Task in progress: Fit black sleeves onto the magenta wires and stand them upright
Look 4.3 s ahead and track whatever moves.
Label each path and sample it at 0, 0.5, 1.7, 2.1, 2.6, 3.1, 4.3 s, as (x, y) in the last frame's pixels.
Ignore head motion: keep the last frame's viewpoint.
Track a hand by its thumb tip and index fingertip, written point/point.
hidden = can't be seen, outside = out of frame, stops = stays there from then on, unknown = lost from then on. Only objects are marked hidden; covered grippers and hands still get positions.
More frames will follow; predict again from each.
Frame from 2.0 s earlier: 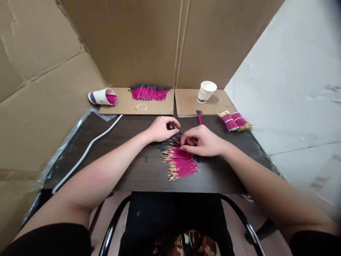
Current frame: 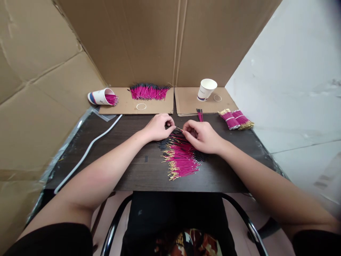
left hand: (173, 128)/(173, 128) (173, 125)/(172, 127) (178, 126)/(179, 125) (179, 126)/(179, 126) stops
right hand: (184, 134)/(185, 135) (181, 137)/(181, 140) (186, 126)/(186, 128) stops

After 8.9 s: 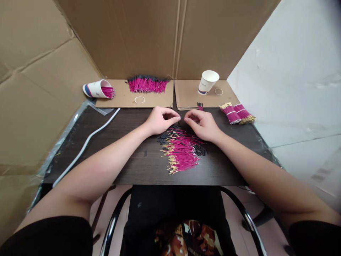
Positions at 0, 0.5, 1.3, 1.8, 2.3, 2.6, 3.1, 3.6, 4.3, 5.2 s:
magenta wire with gold terminal: (184, 118) (184, 118) (193, 108) (206, 108) (204, 112) (203, 113) (202, 112) hidden hidden hidden
small black sleeve: (181, 118) (181, 118) (189, 107) (205, 102) (202, 105) (201, 105) (201, 105) hidden hidden hidden
magenta wire with gold terminal: hidden hidden hidden hidden hidden hidden hidden (180, 138) (186, 119) (185, 118)
right hand: (184, 119)/(185, 122) (185, 119)/(185, 122) (195, 109)/(194, 111) (205, 106)/(207, 110) (205, 106)/(207, 112) (205, 108)/(205, 113) (203, 108)/(203, 111) (181, 138)/(180, 140) (187, 121)/(187, 123) (186, 119)/(187, 121)

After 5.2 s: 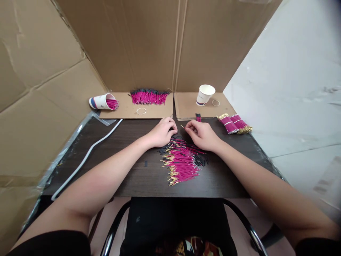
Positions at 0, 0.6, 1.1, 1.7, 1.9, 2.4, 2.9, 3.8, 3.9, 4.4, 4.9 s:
left hand: (176, 131)/(176, 133) (176, 127)/(177, 125) (177, 127)/(178, 125) (179, 129)/(180, 128) stops

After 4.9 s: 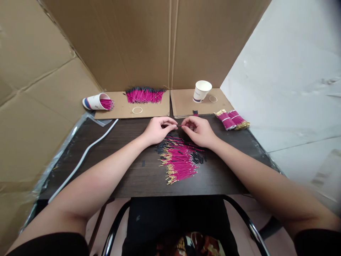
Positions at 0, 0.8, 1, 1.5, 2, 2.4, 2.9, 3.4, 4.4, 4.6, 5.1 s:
small black sleeve: hidden hidden hidden hidden hidden hidden hidden (180, 140) (174, 125) stops
left hand: (177, 127)/(177, 126) (177, 127)/(176, 127) (176, 126)/(176, 127) (175, 123)/(173, 127) (174, 131)/(174, 131) (179, 144)/(180, 141) (179, 142)/(180, 143) (178, 141)/(179, 144) (174, 125)/(173, 127) stops

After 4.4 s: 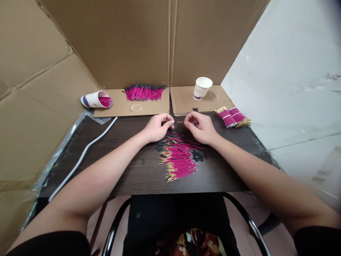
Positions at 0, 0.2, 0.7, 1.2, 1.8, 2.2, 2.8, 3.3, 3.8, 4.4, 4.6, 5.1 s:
left hand: (173, 122)/(173, 125) (174, 123)/(173, 125) (174, 123)/(173, 126) (175, 125)/(174, 127) (176, 125)/(176, 125) (177, 127)/(177, 126) (177, 127)/(178, 127) stops

